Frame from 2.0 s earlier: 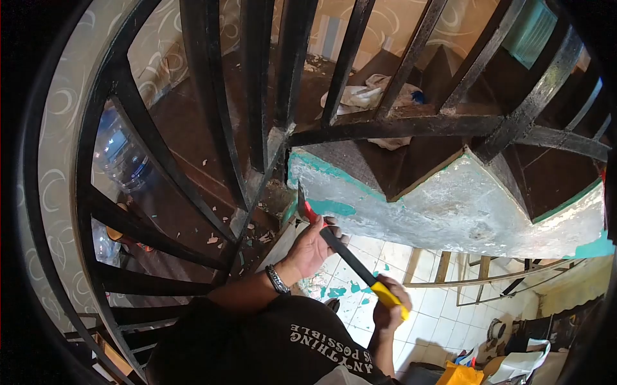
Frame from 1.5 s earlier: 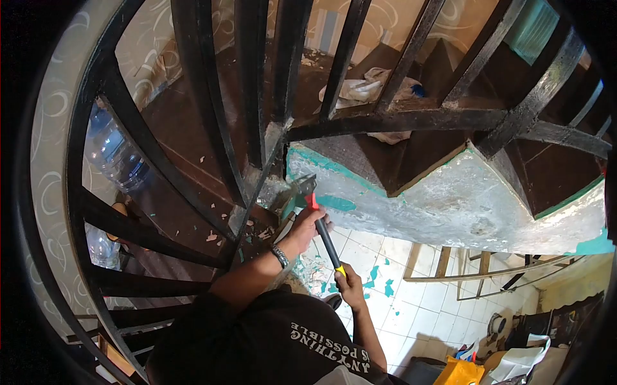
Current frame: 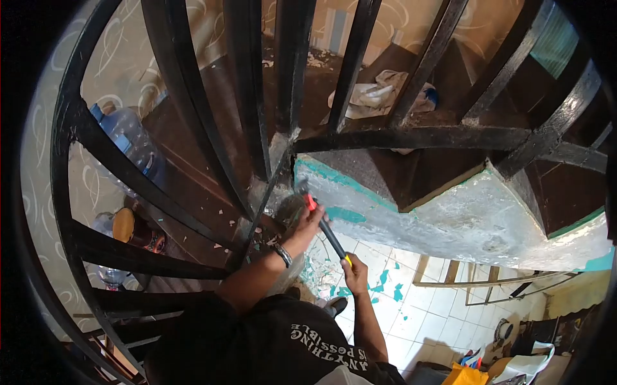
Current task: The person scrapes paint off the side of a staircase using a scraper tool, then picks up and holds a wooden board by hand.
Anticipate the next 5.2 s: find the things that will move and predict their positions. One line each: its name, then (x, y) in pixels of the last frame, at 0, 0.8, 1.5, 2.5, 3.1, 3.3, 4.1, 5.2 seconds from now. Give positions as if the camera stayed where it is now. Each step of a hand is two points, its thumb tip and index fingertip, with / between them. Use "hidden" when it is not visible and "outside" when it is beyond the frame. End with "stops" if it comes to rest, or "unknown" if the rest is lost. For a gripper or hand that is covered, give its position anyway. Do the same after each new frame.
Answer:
long scraper with red, black and yellow handle: (326, 230) (328, 234) (326, 234) (325, 231) (327, 231) (325, 228) (328, 223) (347, 252)
left hand: (321, 206)/(322, 210) (324, 210)/(325, 214) (321, 208)/(322, 213) (317, 202)/(319, 208) (320, 203)/(322, 209) (317, 199)/(320, 206) (322, 198)/(325, 204) (291, 199)/(285, 194)
right hand: (342, 261)/(344, 257) (345, 268)/(348, 264) (341, 268)/(343, 264) (344, 267)/(346, 268) (350, 270)/(353, 271) (347, 265)/(350, 265) (354, 264)/(355, 266) (366, 291)/(368, 291)

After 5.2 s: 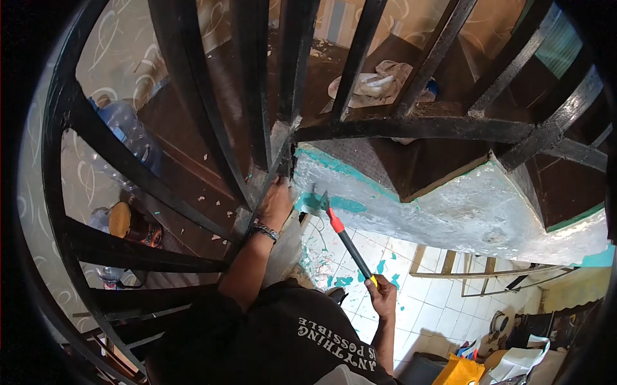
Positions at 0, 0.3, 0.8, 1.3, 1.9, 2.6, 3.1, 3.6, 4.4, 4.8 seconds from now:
long scraper with red, black and yellow handle: (347, 242) (357, 242) (365, 252) (363, 252) (329, 222) (327, 220) (326, 222) (328, 221) (333, 224) (327, 224)
left hand: (290, 189)/(285, 184) (291, 191)/(285, 184) (300, 200)/(292, 194) (304, 213)/(290, 181) (317, 204)/(306, 187) (313, 205)/(301, 183) (314, 207)/(302, 186) (317, 211)/(305, 188) (318, 215)/(310, 193) (313, 218)/(303, 193)
right hand: (366, 281)/(368, 281) (372, 283)/(374, 283) (377, 292)/(379, 290) (382, 293)/(387, 290) (347, 266)/(349, 262) (346, 259)/(347, 257) (345, 262)/(346, 258) (347, 262)/(349, 259) (358, 263)/(359, 264) (350, 262)/(356, 257)

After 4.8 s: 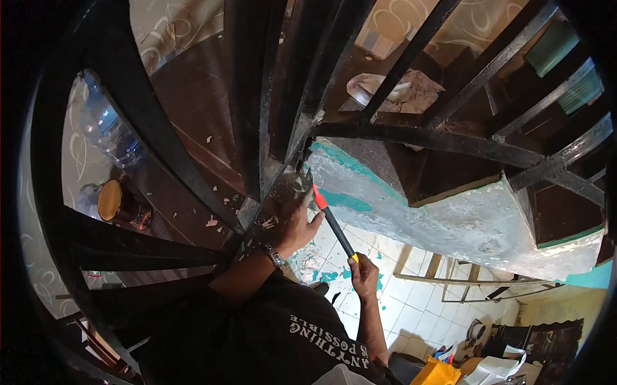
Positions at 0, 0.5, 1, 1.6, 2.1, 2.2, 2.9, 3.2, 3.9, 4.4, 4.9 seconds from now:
long scraper with red, black and yellow handle: (332, 220) (341, 223) (369, 254) (388, 256) (376, 234) (379, 241) (378, 240) (369, 235) (363, 227) (357, 226) (350, 221)
left hand: (320, 214)/(312, 187) (305, 203)/(295, 181) (322, 208)/(302, 176) (356, 230)/(351, 206) (376, 215)/(369, 207) (377, 217)/(371, 209) (369, 212)/(367, 210) (361, 206)/(358, 205) (354, 199)/(354, 200) (345, 193)/(346, 190) (300, 179)/(310, 184)
right hand: (350, 260)/(355, 256) (357, 265)/(358, 259) (374, 295)/(381, 290) (398, 299)/(399, 293) (390, 277)/(388, 262) (391, 289)/(390, 266) (389, 282)/(392, 260) (384, 281)/(387, 260) (381, 272)/(382, 252) stops

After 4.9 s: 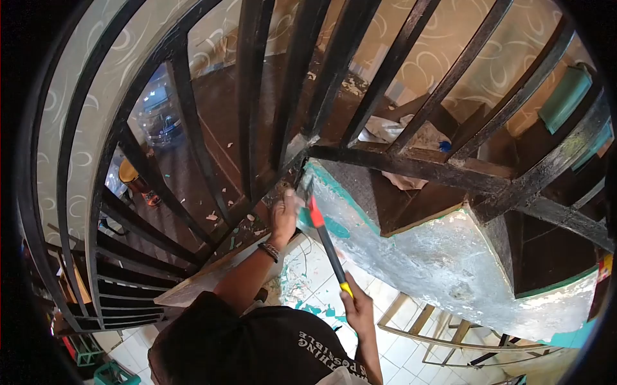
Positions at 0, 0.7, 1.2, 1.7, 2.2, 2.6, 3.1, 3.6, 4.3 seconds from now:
long scraper with red, black and yellow handle: (325, 239) (357, 273) (337, 249) (329, 254) (330, 244) (329, 243) (320, 245) (319, 240) (317, 229)
left hand: (291, 192)/(301, 200) (312, 210)/(310, 198) (319, 231)/(316, 209) (328, 231)/(329, 236) (325, 220)/(327, 224) (324, 221)/(325, 225) (311, 222)/(315, 224) (311, 214)/(319, 221) (309, 205)/(313, 212)
right hand: (342, 292)/(349, 274) (357, 327)/(367, 313) (343, 303)/(350, 289) (340, 300)/(347, 286) (344, 294)/(350, 282) (343, 291)/(350, 277) (332, 288)/(338, 276) (332, 295)/(326, 281) (333, 258)/(327, 266)

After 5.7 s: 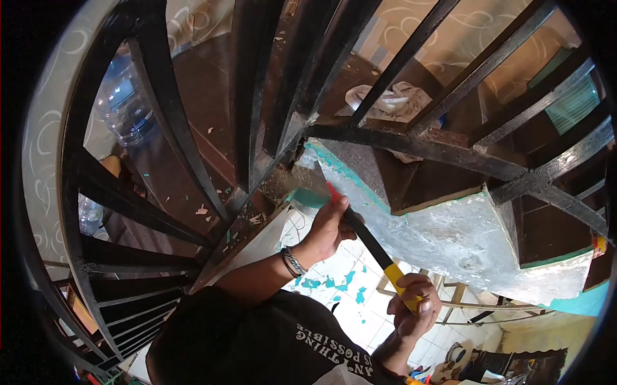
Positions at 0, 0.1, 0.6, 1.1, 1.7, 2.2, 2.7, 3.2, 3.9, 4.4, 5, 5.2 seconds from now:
long scraper with red, black and yellow handle: (362, 231) (362, 233) (353, 244) (354, 245) (340, 227) (328, 216) (379, 271) (382, 276) (377, 270) (374, 272) stops
left hand: (342, 199)/(348, 208) (350, 205)/(352, 211) (352, 222)/(345, 221) (354, 224)/(346, 221) (336, 202)/(333, 202) (324, 189)/(322, 189) (373, 247)/(374, 252) (368, 244)/(370, 249) (367, 242)/(367, 243) (365, 243)/(364, 247) (361, 242)/(361, 247) (366, 248)/(364, 251)
right hand: (428, 300)/(403, 294) (424, 304)/(406, 299) (373, 294)/(376, 281) (376, 291)/(375, 278) (363, 278)/(364, 265) (350, 267)/(353, 256) (401, 318)/(401, 308) (406, 316)/(403, 300) (402, 310)/(399, 296) (396, 310)/(393, 296) (393, 310)/(391, 296) (391, 315)/(389, 300)

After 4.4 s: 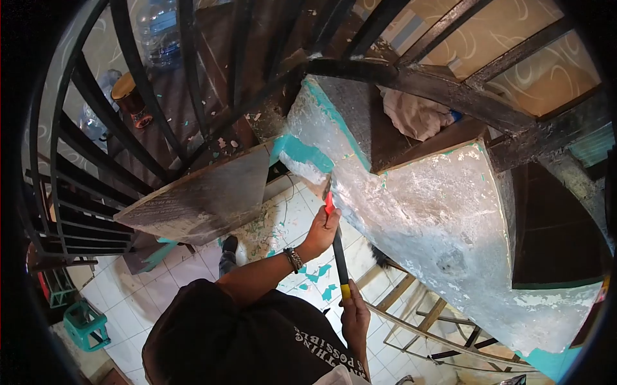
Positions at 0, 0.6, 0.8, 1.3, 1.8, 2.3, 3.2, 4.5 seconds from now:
long scraper with red, black and yellow handle: (337, 244) (334, 243) (334, 248) (325, 236) (330, 244) (324, 244) (332, 244) (327, 230)
left hand: (338, 210)/(336, 216) (334, 209)/(333, 216) (338, 215)/(335, 220) (329, 202)/(329, 208) (333, 210)/(331, 215) (332, 210)/(327, 214) (337, 213)/(332, 217) (332, 195)/(328, 198)
right hand: (348, 298)/(351, 281) (344, 296)/(348, 279) (340, 301)/(344, 284) (333, 289)/(338, 272) (336, 295)/(341, 278) (324, 298)/(332, 282) (336, 301)/(341, 287) (334, 285)/(338, 272)

